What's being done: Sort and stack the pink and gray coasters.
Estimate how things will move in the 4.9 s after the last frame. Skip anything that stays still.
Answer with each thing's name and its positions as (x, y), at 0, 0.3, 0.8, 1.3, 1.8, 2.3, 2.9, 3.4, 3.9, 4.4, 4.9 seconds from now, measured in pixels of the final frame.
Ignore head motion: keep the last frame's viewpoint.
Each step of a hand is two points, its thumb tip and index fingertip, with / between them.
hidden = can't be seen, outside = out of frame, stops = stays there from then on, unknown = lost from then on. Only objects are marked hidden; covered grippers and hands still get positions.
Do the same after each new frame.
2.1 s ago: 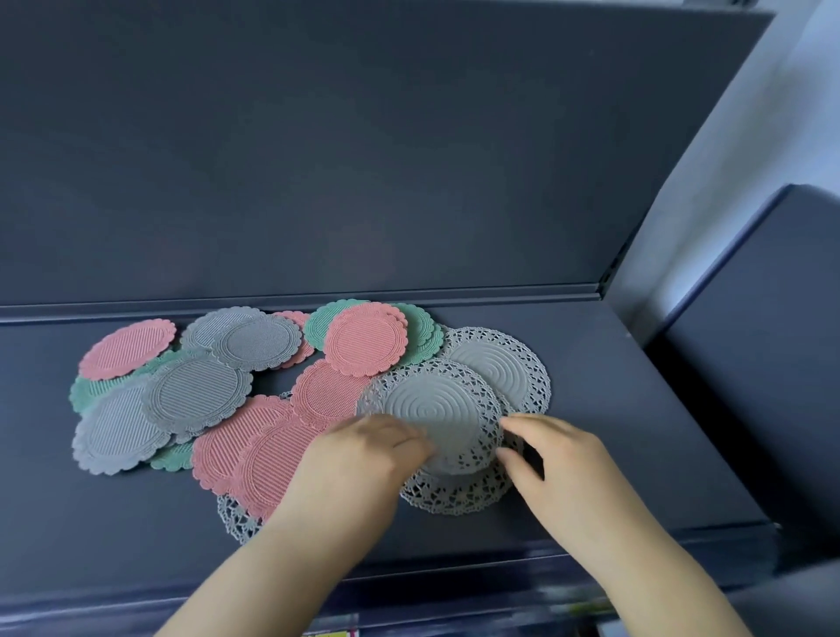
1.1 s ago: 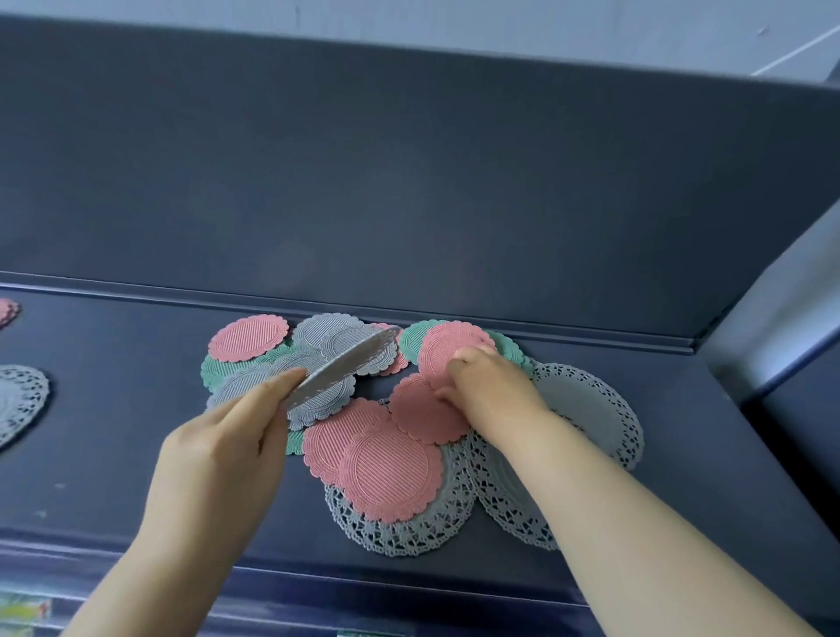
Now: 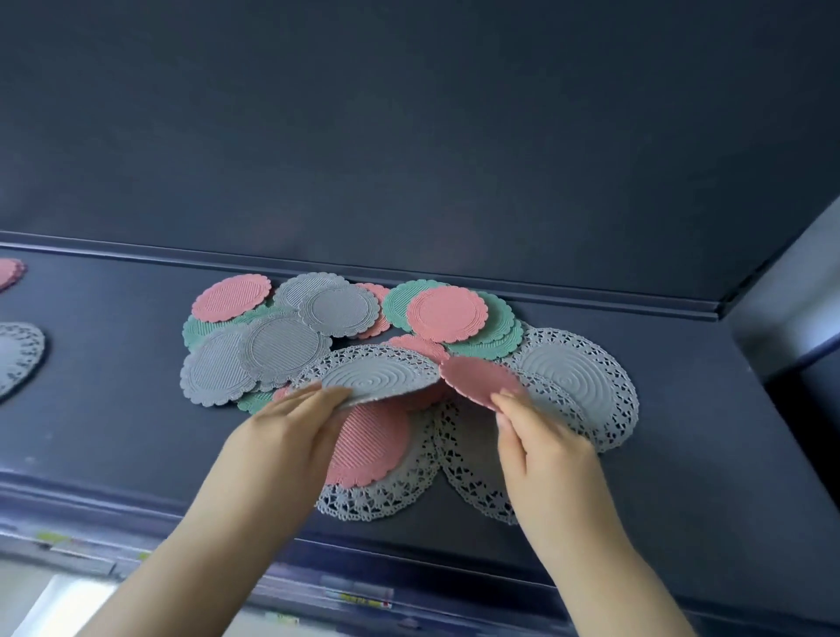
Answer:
gray lace-edged round mat: (367, 376) (288, 374) outside outside outside (2, 368) stops
pink scalloped coaster: (482, 382) (409, 370) (20, 455) outside outside outside (5, 289) (8, 277) stops
left hand: (345, 412)/(351, 401) (243, 420)/(253, 402) outside outside outside outside outside outside outside outside outside
right hand: (499, 428)/(495, 402) (432, 406)/(425, 388) (19, 501)/(18, 460) outside outside outside outside outside outside outside outside

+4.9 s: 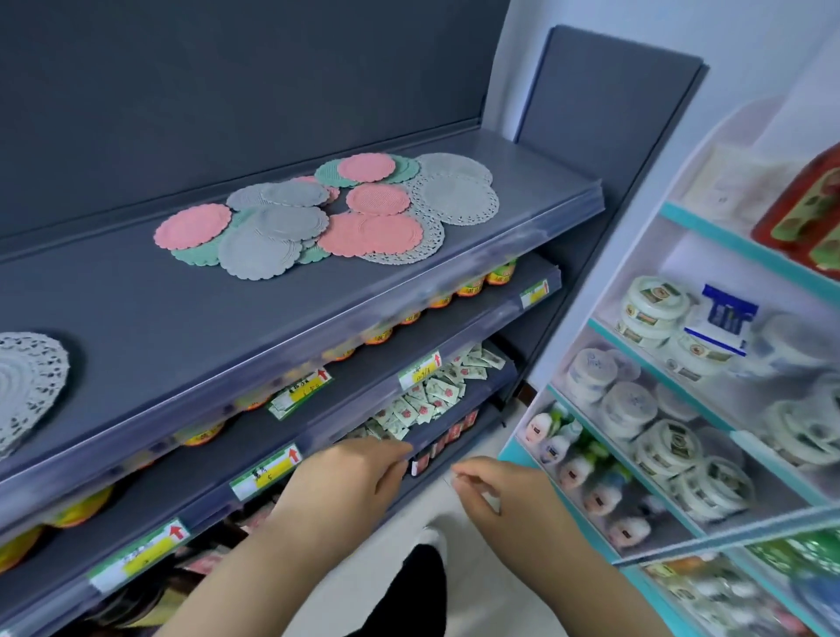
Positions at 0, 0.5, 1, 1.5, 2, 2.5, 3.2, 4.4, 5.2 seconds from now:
gray lace-edged round mat: (455, 198) (455, 198) (455, 198) (455, 198) (455, 194) (454, 196) (458, 146) (228, 432) outside
pink scalloped coaster: (387, 232) (387, 232) (387, 232) (387, 232) (384, 227) (398, 207) (434, 158) (162, 537) outside
left hand: (406, 438)/(419, 432) (478, 246)/(481, 250) (455, 212)/(451, 220) (421, 255)/(422, 240) (407, 273)/(416, 235) (419, 213)/(414, 227) (439, 165)/(430, 172) (168, 565)/(151, 584) outside
right hand: (452, 479)/(445, 468) (519, 281)/(509, 280) (483, 196)/(472, 190) (457, 209)/(435, 199) (465, 209)/(437, 197) (460, 213)/(446, 210) (488, 139)/(479, 145) (294, 384)/(235, 378) outside

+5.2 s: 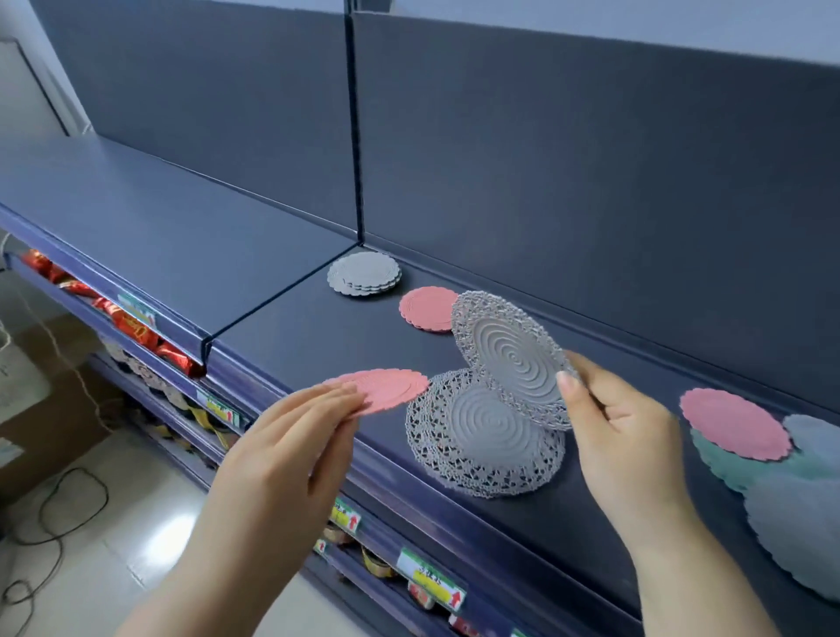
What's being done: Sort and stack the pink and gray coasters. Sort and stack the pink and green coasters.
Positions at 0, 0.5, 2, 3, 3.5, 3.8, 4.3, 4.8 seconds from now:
gray lace-edged round mat: (514, 359) (477, 409) (477, 396) stops
pink scalloped coaster: (377, 390) (390, 315) (442, 304) stops
left hand: (348, 416)/(360, 397) (369, 318)/(382, 313) outside outside outside outside outside outside
right hand: (557, 376)/(545, 342) (486, 425)/(449, 391) outside outside outside outside outside outside

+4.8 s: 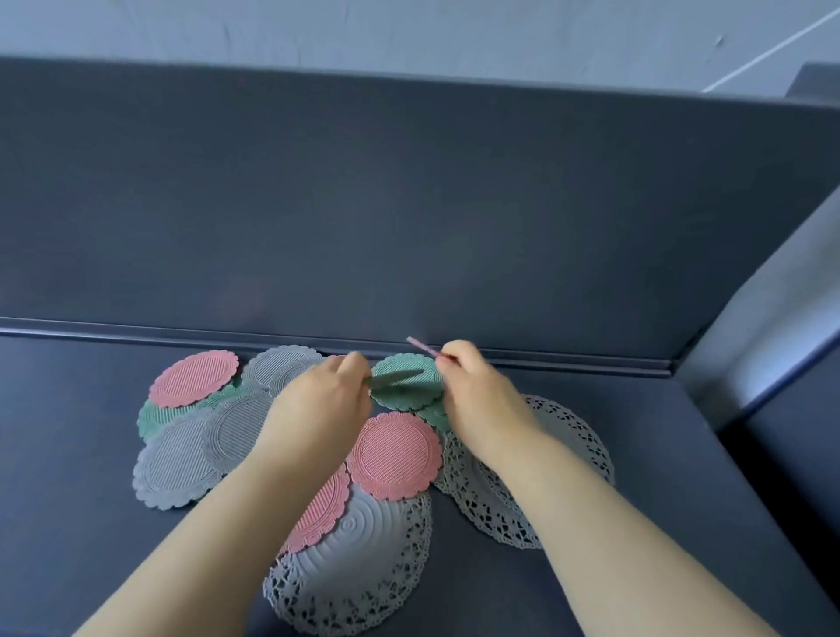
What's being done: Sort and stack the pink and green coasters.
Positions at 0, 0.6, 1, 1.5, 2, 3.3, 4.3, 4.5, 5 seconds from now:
pink scalloped coaster: (428, 349) (425, 384) (447, 378) (250, 470) outside outside outside outside outside
green scalloped coaster: (391, 378) (326, 426) (367, 433) (131, 541) outside outside outside hidden hidden
green scalloped coaster: (408, 381) (405, 399) (422, 400) (202, 499) outside outside (15, 363) (29, 370) (29, 370)
left hand: (361, 376)/(359, 379) (289, 457)/(291, 448) (346, 447)/(348, 443) (96, 596)/(103, 563) outside outside outside outside outside
right hand: (437, 378)/(430, 378) (429, 398)/(435, 409) (465, 404)/(465, 402) (266, 496)/(258, 492) outside outside outside outside outside

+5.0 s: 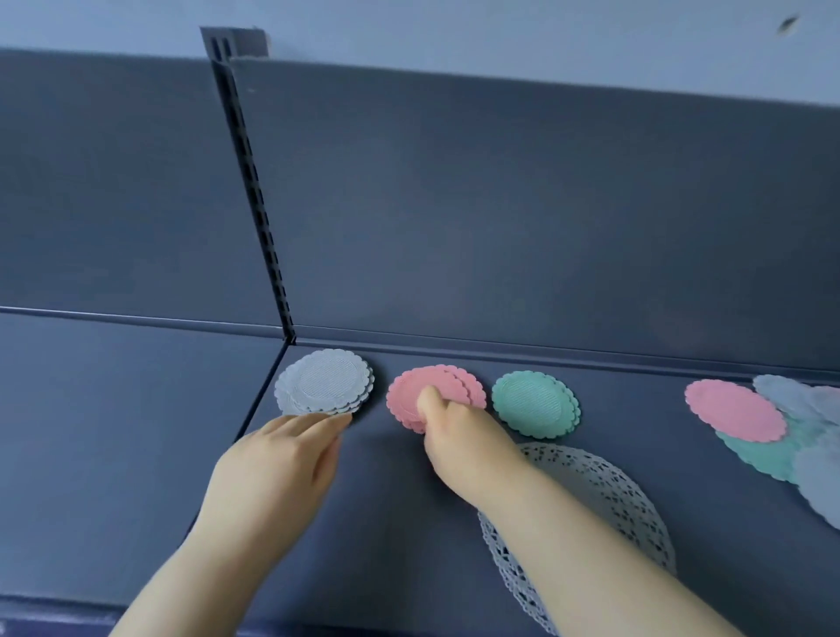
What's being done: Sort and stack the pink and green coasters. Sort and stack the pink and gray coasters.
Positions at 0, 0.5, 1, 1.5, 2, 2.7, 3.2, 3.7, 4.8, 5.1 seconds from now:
left hand: (332, 436)/(346, 432) (382, 449)/(402, 444) outside outside outside outside outside outside outside outside
right hand: (457, 429)/(436, 417) (473, 445)/(466, 434) outside outside outside outside outside outside outside outside

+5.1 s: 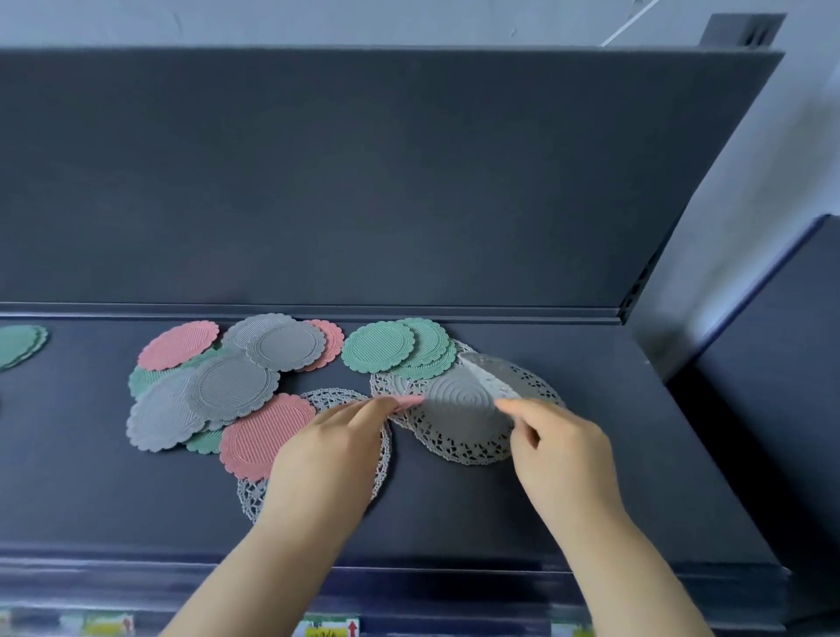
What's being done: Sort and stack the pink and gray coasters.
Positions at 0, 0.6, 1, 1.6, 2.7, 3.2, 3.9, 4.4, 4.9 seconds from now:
gray lace-edged round mat: (505, 384) (337, 398) (323, 404) (241, 406) outside outside outside outside outside
pink scalloped coaster: (396, 402) (159, 429) (142, 425) (55, 475) outside outside outside outside outside
pink scalloped coaster: (265, 436) (265, 436) (261, 436) (183, 377) outside outside outside outside outside
left hand: (375, 458)/(407, 415) (149, 460)/(168, 445) (123, 453)/(153, 437) (42, 506)/(75, 475) outside outside outside outside outside
right hand: (521, 434)/(493, 406) (289, 441)/(282, 395) (300, 483)/(286, 468) (235, 390)/(233, 390) outside outside outside outside outside

